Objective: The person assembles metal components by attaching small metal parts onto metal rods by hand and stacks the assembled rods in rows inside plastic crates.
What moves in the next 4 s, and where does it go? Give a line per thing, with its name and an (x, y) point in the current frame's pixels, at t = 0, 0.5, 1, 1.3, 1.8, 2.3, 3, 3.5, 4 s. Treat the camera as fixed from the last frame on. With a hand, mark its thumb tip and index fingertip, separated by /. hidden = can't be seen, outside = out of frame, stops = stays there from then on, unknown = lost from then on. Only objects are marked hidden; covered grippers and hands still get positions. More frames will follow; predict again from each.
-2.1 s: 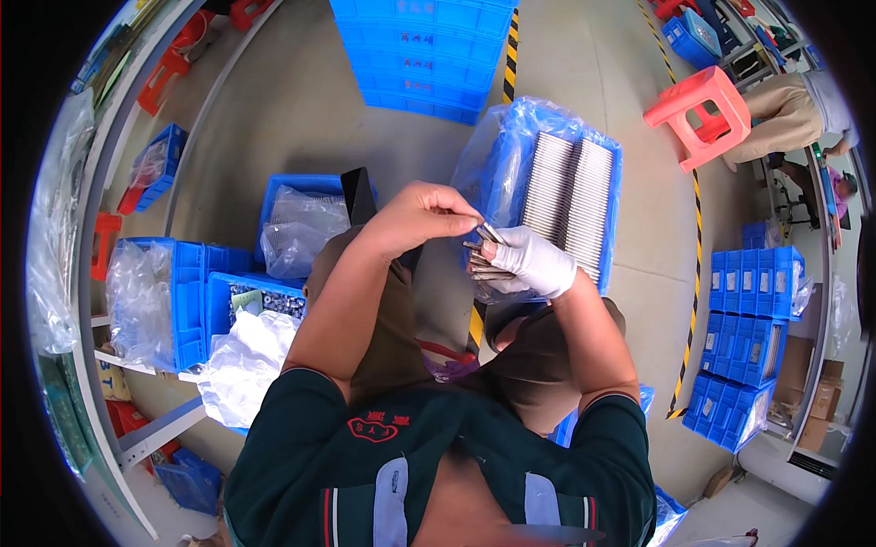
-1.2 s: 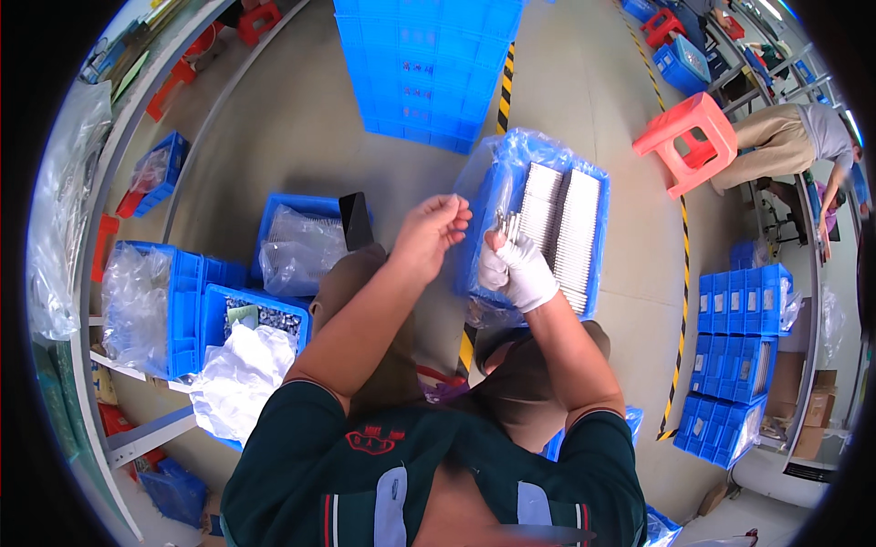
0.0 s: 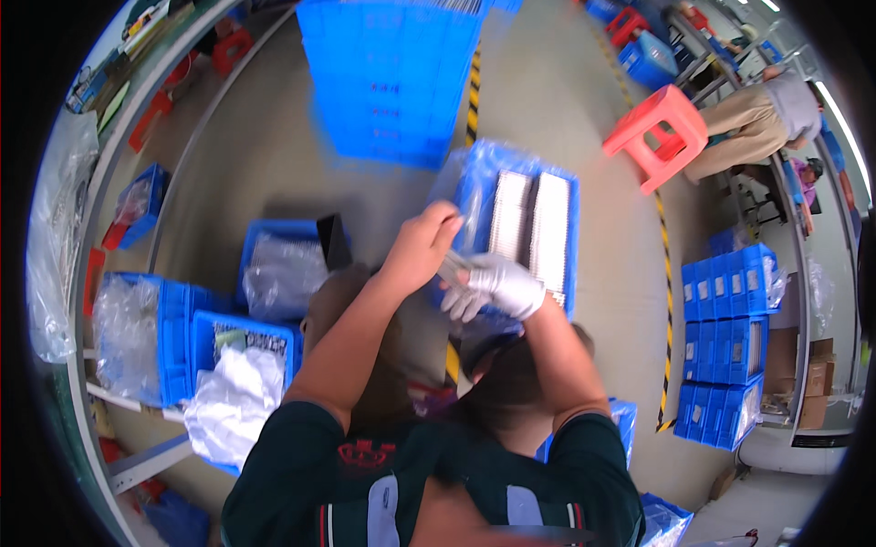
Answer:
bunch of metal rods: (457, 269) (482, 238) (502, 229) (476, 240) (477, 234) (483, 232) (472, 246) (470, 251) (467, 256)
left hand: (455, 218)/(452, 216) (427, 202)/(434, 212) (444, 215)/(453, 228) (431, 211)/(446, 219) (427, 214)/(437, 219) (451, 237)/(460, 237) (444, 237)/(450, 240) (440, 237)/(442, 236) (447, 247)/(453, 244)
right hand: (460, 272)/(448, 282) (485, 240)/(470, 259) (515, 225)/(483, 238) (484, 233)/(469, 241) (476, 237)/(474, 238) (484, 236)/(491, 239) (473, 249)/(480, 247) (472, 254)/(481, 252) (468, 257)/(477, 256)

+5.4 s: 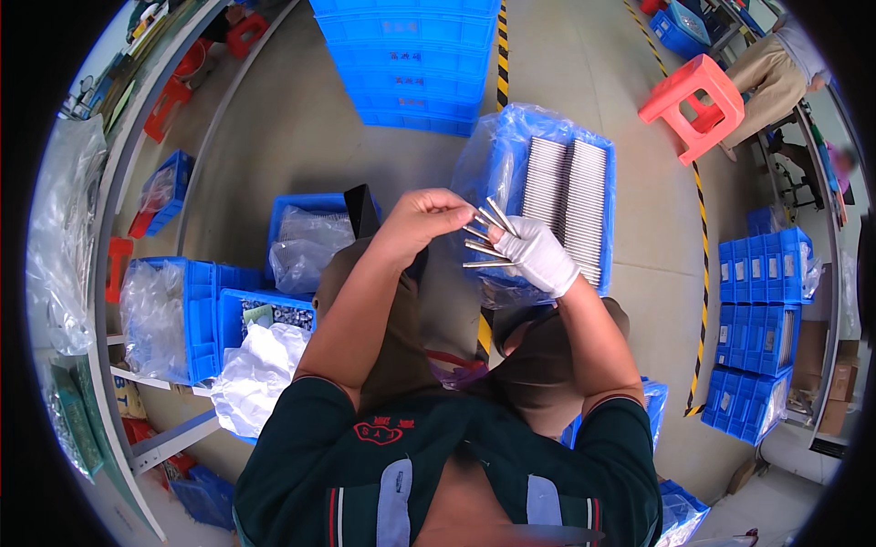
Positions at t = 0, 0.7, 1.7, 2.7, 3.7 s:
bunch of metal rods: (489, 238) (480, 244) (480, 259) (539, 146) (540, 147)
right hand: (489, 228)/(491, 247) (477, 238)/(483, 256) (470, 252)/(473, 270) (532, 155)/(540, 152) (557, 162)/(555, 162)

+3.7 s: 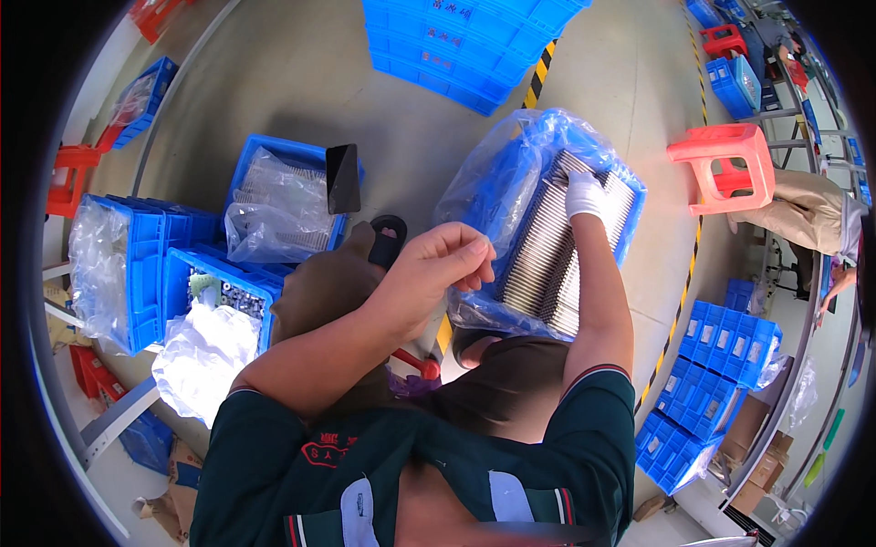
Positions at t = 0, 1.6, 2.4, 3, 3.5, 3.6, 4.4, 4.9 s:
single metal rod: hidden hidden hidden (641, 233) (603, 412) (615, 395) hidden hidden
right hand: (577, 181)/(573, 178) (570, 180)/(573, 181) (537, 179)/(544, 166) (637, 246)/(639, 231) (598, 411)/(603, 406) (607, 395)/(616, 389) (535, 170)/(568, 157) (533, 176)/(568, 162)

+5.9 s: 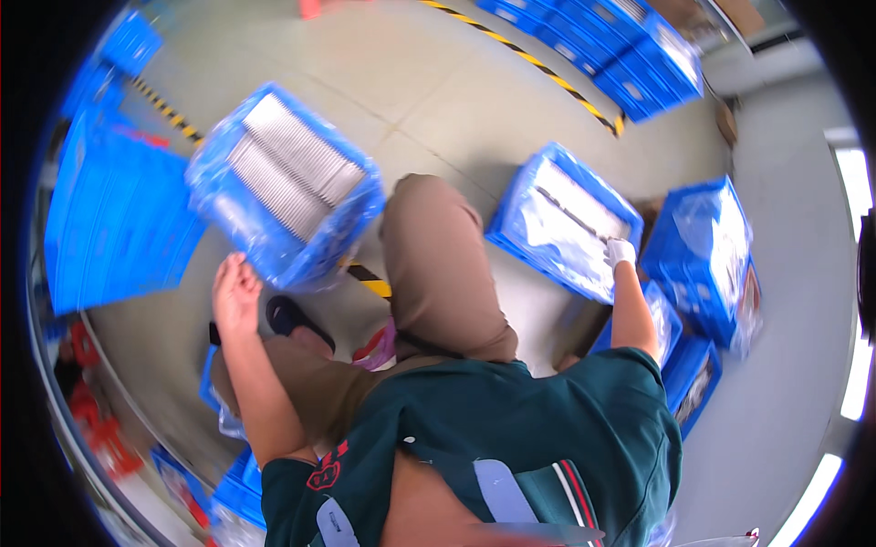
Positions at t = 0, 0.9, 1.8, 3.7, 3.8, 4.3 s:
bunch of metal rods: (610, 243) (615, 242) (612, 237) (247, 235) stops
left hand: (237, 250)/(247, 248) (217, 287)/(225, 289) (234, 277)/(241, 282) (224, 265)/(231, 260) (227, 263)/(234, 260) (237, 268)/(245, 261)
right hand: (616, 242)/(615, 244) (613, 239)/(618, 241) (621, 240)/(624, 239) (245, 246)/(251, 246) stops

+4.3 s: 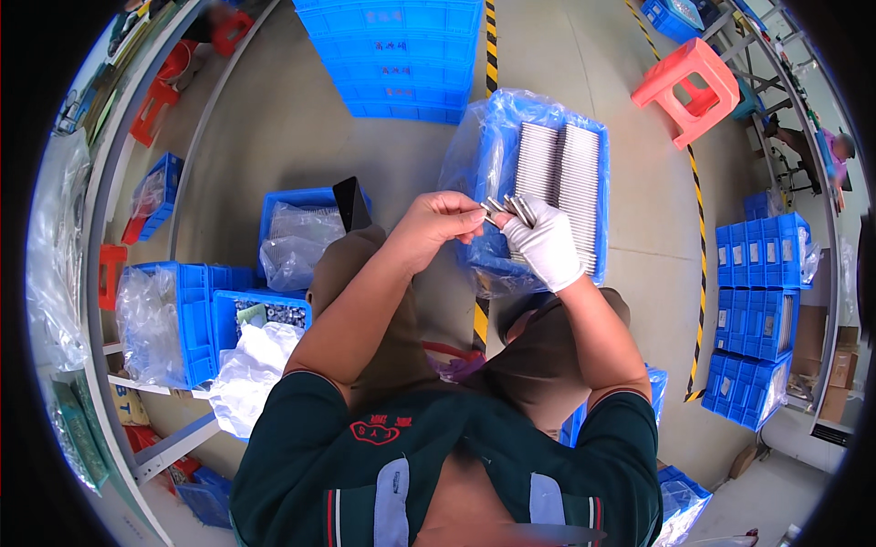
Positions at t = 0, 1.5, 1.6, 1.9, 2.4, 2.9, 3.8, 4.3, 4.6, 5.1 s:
bunch of metal rods: (508, 212) (498, 226) (496, 227) (495, 227) (495, 231) (492, 242) (485, 254) (494, 259) (496, 263) (504, 269)
left hand: (480, 214)/(484, 215) (479, 218)/(483, 216) (477, 216)/(482, 215) (471, 200)/(477, 202) (485, 223)/(489, 222) (477, 222)/(480, 220) (473, 230)/(480, 229) (474, 239)/(489, 229) (478, 248)/(493, 236) (481, 257)/(498, 246)
right hand: (499, 216)/(508, 219) (490, 229)/(496, 226) (491, 229)/(495, 226) (493, 230)/(498, 233) (487, 234)/(499, 228) (486, 244)/(499, 236) (479, 254)/(487, 263) (489, 258)/(490, 265) (493, 260)/(496, 272) (510, 262)/(497, 290)

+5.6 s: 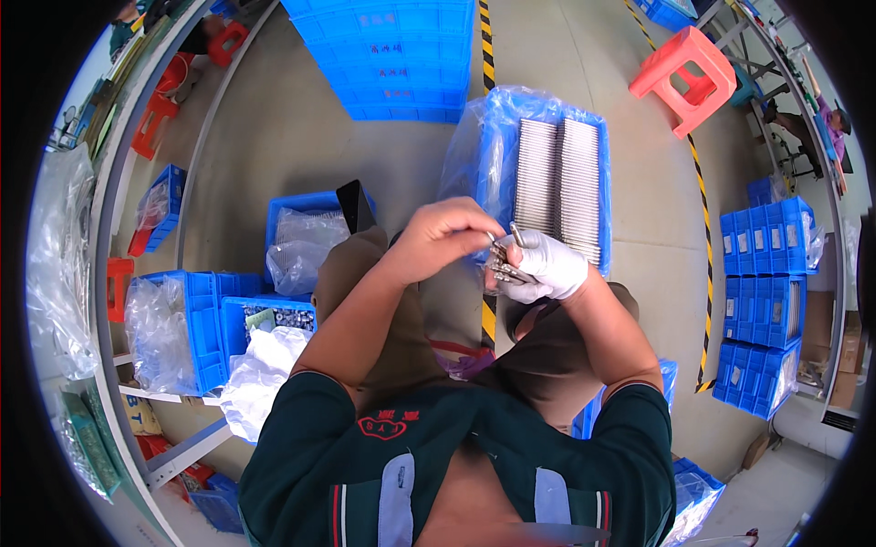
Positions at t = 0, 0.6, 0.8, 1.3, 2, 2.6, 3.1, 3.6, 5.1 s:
bunch of metal rods: (506, 260) (485, 258) (485, 250) (515, 192) (481, 241) (516, 203) (523, 192) (513, 198) (502, 221)
left hand: (482, 239)/(495, 231) (480, 236)/(492, 229) (478, 222)/(487, 216) (485, 189)/(501, 184) (482, 190)/(475, 192) (457, 173)/(467, 186) (475, 187)/(484, 197) (480, 200)/(486, 201) (480, 214)/(483, 210)
right hand: (516, 247)/(492, 285) (479, 251)/(485, 269) (480, 241)/(481, 258) (495, 186)/(497, 194) (486, 230)/(474, 244) (518, 201)/(501, 222) (517, 200)/(515, 206) (510, 206)/(513, 205) (500, 225)/(506, 230)

